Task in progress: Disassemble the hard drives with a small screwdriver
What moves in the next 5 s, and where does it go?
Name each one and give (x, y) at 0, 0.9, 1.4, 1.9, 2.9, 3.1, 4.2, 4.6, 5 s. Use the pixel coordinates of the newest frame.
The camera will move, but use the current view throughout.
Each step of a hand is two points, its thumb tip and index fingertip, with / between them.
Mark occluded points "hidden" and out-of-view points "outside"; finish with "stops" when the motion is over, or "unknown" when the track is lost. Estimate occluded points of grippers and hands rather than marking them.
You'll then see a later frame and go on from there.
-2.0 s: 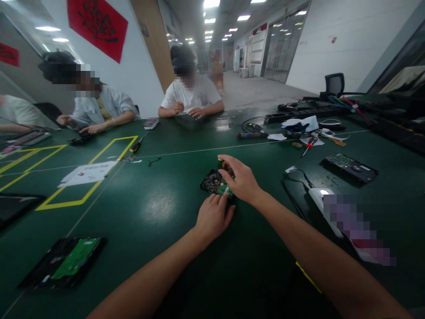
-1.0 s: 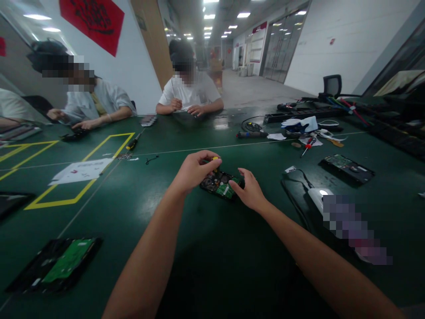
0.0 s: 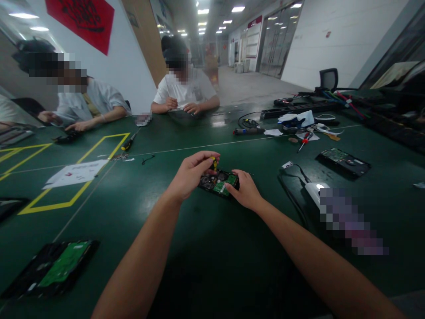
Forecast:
right hand: (228, 183)/(232, 171) (229, 183)/(232, 172) (236, 176)/(234, 171) (241, 171)/(238, 174) (231, 184)/(229, 181) stops

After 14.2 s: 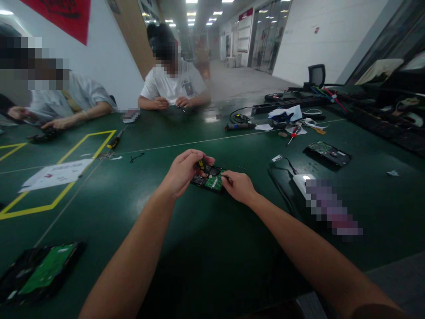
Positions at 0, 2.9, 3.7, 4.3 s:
right hand: (223, 178)/(221, 176) (236, 169)/(235, 166) (225, 183)/(222, 177) (225, 183)/(222, 178)

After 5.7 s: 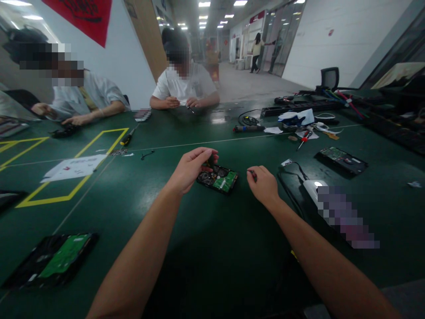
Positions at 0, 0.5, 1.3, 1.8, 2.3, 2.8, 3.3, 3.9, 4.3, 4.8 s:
small yellow and black screwdriver: (211, 160) (196, 151) hidden hidden hidden hidden (200, 169) (200, 151) (203, 152) (211, 154)
left hand: (212, 151)/(217, 153) (194, 141)/(201, 147) (210, 170)/(206, 169) (214, 175)/(209, 173) (222, 179)/(208, 174) (220, 177)/(210, 171) (211, 171)/(203, 164) (208, 157)/(207, 145) (211, 158)/(210, 144) (219, 161)/(218, 147)
right hand: (250, 172)/(248, 170) (254, 172)/(253, 173) (246, 178)/(245, 180) (231, 190)/(230, 191) (229, 189)/(228, 190) (245, 176)/(238, 174) (248, 169)/(248, 164) (257, 165)/(251, 166) (255, 169)/(257, 163) (260, 177)/(259, 170)

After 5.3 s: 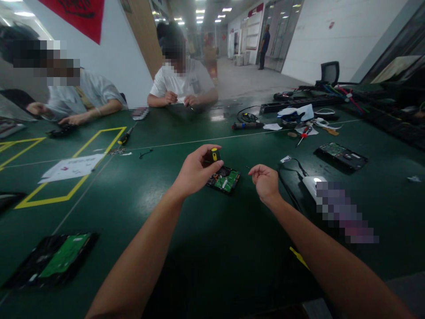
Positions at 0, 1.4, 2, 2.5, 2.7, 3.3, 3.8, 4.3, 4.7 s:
right hand: (255, 178)/(251, 174) (229, 197)/(228, 180) stops

